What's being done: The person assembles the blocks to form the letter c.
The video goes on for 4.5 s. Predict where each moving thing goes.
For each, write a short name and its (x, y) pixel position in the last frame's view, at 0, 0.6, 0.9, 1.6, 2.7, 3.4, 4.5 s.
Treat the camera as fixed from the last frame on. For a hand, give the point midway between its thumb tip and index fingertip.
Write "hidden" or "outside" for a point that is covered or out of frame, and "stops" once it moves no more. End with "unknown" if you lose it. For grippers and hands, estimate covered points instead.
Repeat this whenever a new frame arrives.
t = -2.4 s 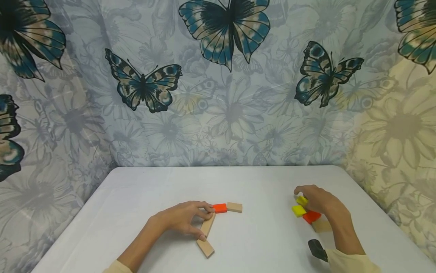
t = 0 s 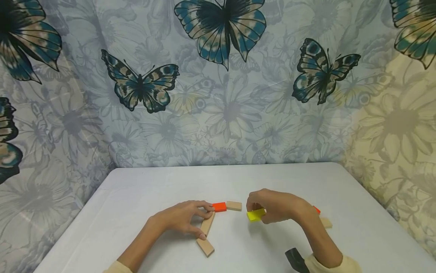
yellow rectangular block: (256, 215) (241, 239) (228, 255) (219, 257) stops
right hand: (264, 219) (249, 244) (236, 256) (228, 261) (226, 263) (226, 256) (273, 207)

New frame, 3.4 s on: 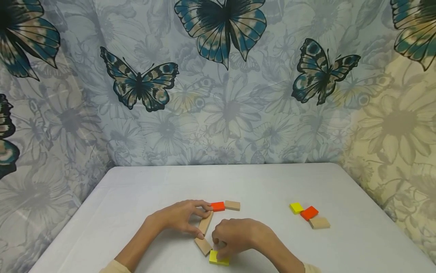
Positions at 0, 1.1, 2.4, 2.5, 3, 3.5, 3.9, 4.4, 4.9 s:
red rectangular block: (309, 213) (309, 213) (315, 210) (315, 210) (312, 209) (309, 205) (304, 196) (296, 192) (287, 192)
right hand: (224, 255) (271, 207) unknown

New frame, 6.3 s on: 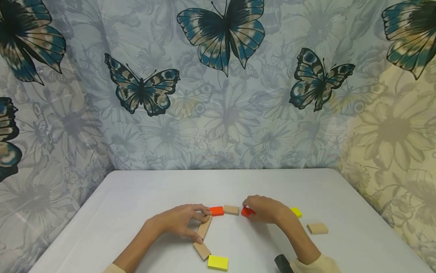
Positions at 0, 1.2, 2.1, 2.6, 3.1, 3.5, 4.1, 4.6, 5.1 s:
plain wooden block: (317, 228) (317, 228) (317, 228) (317, 228) (317, 228) (319, 228) (320, 229) (318, 223) (309, 217)
right hand: (254, 216) (253, 214) (270, 211) (298, 213) (317, 223) (319, 226) (320, 225) (322, 218) (311, 217)

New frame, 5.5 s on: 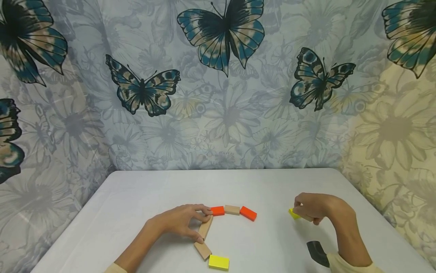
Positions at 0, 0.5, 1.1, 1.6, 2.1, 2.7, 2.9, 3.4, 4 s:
plain wooden block: (302, 215) (293, 216) (271, 231) (253, 249) (239, 264) stops
right hand: (302, 214) (300, 217) (280, 234) (263, 252) (247, 264) (246, 262) (246, 262) (246, 261) (258, 235)

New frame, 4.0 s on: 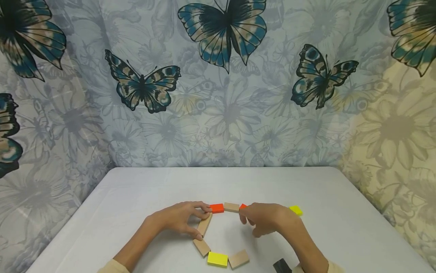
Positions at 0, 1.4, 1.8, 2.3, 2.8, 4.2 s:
small yellow square block: (296, 210) (296, 210) (292, 211) (291, 212) (284, 215) hidden
right hand: (258, 233) (300, 211) (300, 213) (300, 213) (293, 216) unknown

